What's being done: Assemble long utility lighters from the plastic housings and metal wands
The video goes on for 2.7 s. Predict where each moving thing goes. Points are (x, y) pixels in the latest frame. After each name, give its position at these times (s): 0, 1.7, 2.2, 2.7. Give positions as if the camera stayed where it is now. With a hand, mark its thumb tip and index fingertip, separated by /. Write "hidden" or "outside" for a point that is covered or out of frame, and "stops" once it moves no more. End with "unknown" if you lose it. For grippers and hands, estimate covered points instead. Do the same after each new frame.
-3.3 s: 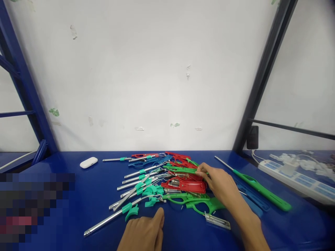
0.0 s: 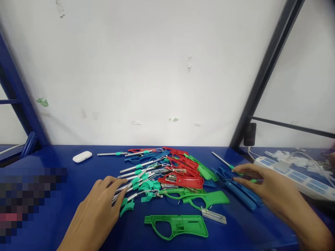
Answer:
green lighter housing half: (179, 226) (175, 225) (177, 227) (174, 231)
metal wand with teal collar and wires: (131, 183) (125, 231) (129, 230) (132, 227)
right hand: (234, 176)/(234, 172) (175, 229)/(166, 208) (177, 226)/(169, 213) (175, 230)/(169, 213)

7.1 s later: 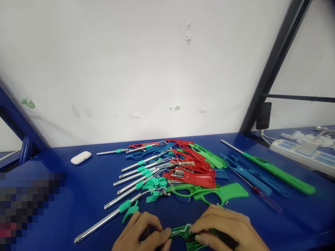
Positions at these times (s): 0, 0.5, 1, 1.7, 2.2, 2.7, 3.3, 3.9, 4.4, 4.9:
metal wand with teal collar and wires: hidden (135, 247) (130, 249) (128, 249) (132, 246) (132, 246) (132, 248) (131, 248) (132, 247) (130, 245)
teal plastic trigger: (131, 211) (131, 211) (131, 211) (134, 213) (174, 241) (182, 241) stops

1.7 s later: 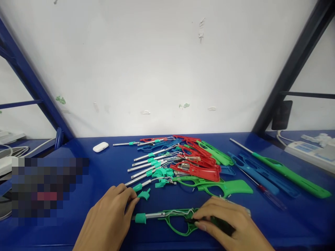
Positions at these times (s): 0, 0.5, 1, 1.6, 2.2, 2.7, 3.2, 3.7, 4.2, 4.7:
metal wand with teal collar and wires: (140, 218) (143, 216) (144, 216) (143, 218) (143, 218) (143, 217) (142, 215) (141, 216) (143, 211) (146, 215)
teal plastic trigger: (144, 194) (178, 218) (184, 219) stops
left hand: (133, 194)/(135, 204) (161, 210)/(168, 219) (167, 210)/(175, 218) (169, 210)/(173, 223) (169, 212)/(178, 216) (169, 211)/(177, 213) (166, 224)/(179, 215) (176, 218)/(181, 216) (165, 214)/(173, 199) (158, 210)/(160, 215)

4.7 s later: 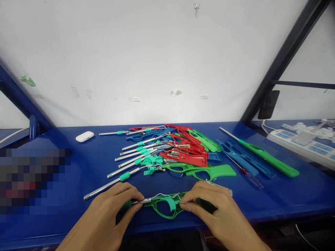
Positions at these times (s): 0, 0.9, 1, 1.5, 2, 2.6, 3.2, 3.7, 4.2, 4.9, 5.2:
metal wand with teal collar and wires: (132, 202) (127, 208) (127, 208) (127, 209) (127, 209) (127, 208) (127, 209) (126, 209) (127, 205) stops
left hand: (144, 196)/(147, 201) (152, 196)/(157, 198) (154, 198)/(165, 192) (156, 205)/(167, 202) (159, 208)/(173, 201) (162, 210)/(173, 202) (162, 215)/(171, 199) (166, 212)/(170, 203) (164, 213)/(170, 192) (123, 160)/(126, 158) (124, 158)/(128, 158)
right hand: (181, 203)/(180, 210) (181, 203)/(181, 210) (181, 202)/(181, 210) (181, 202)/(181, 210) (182, 203)/(178, 208) (188, 211)/(181, 208) (193, 203)/(184, 206) (206, 158)/(201, 153) (210, 161)/(205, 157) (205, 142)/(200, 140) (192, 145)/(183, 145)

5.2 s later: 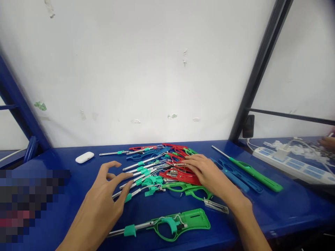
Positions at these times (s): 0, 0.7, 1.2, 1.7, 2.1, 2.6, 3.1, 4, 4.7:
clear plastic fuel tank: (180, 165) (185, 161) (205, 144) (206, 146) (205, 147) (205, 148) (206, 147) (165, 184) (156, 186)
left hand: (129, 178)/(131, 177) (162, 193)/(168, 197) (162, 187)/(166, 189) (142, 189)/(147, 187) (156, 183)/(158, 190) (161, 188)/(159, 178) (163, 184)/(161, 179) (142, 185)/(140, 188) (145, 185)/(141, 192)
right hand: (190, 163)/(182, 163) (190, 162)/(184, 165) (208, 146)/(203, 142) (209, 145)/(204, 143) (207, 146)/(202, 143) (207, 146)/(202, 144) (206, 147)/(202, 144) (166, 181)/(164, 177) (160, 182)/(154, 176)

